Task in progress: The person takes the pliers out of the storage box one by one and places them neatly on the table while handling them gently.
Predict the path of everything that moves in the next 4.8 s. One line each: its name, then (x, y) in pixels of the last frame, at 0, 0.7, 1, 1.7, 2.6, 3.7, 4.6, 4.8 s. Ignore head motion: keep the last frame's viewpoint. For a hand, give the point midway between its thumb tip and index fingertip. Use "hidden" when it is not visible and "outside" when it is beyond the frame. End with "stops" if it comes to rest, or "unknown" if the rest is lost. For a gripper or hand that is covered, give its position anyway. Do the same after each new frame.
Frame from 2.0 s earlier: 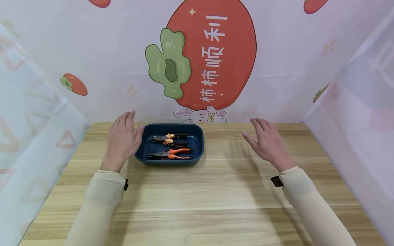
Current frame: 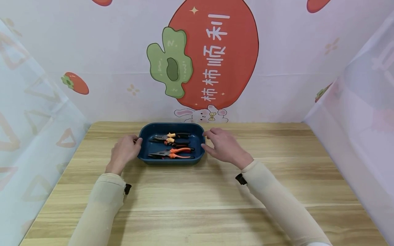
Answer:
right hand: (200, 142) (183, 145) (178, 146) (171, 152) (173, 156) (173, 156) (172, 151) (173, 150)

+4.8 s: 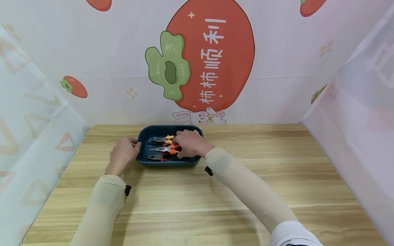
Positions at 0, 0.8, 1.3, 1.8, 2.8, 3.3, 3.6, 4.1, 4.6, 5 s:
needle-nose pliers with orange, black-tipped handles: (174, 149) (181, 141) (189, 137) (197, 135) (212, 133) (217, 133) (220, 134) (220, 139) (220, 142) (220, 143)
right hand: (172, 152) (179, 143) (187, 141) (196, 139) (210, 138) (216, 138) (218, 138) (218, 144) (217, 147) (217, 148)

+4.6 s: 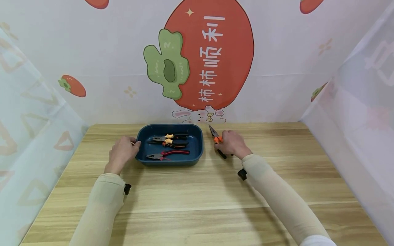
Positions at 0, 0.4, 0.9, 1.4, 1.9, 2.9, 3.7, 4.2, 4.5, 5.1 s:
right hand: (217, 145) (216, 147) (216, 148) (215, 148) (214, 148) (214, 148) (208, 140) (195, 135) (187, 134) (175, 136)

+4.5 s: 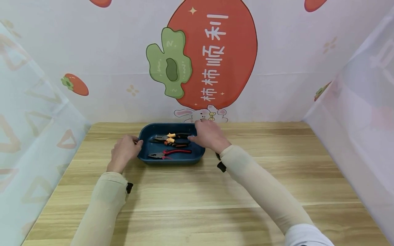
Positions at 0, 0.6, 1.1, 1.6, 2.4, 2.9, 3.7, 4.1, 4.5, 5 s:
right hand: (189, 133) (177, 135) (171, 137) (169, 138) (168, 140) (169, 139) (170, 139) (170, 137) (169, 136) (173, 136)

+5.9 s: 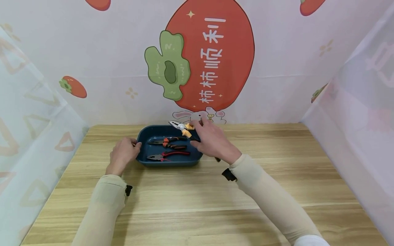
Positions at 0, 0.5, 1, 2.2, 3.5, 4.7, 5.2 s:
combination pliers with yellow and black handles: (189, 131) (199, 131) (212, 133) (234, 136) (238, 142) stops
right hand: (187, 134) (197, 134) (210, 136) (231, 140) (235, 149) stops

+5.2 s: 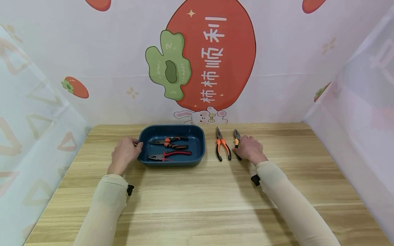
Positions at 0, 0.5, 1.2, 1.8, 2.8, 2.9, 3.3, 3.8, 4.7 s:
right hand: (236, 148) (236, 148) (236, 149) (234, 146) (212, 145) (210, 145) (199, 144) (187, 143) (175, 144)

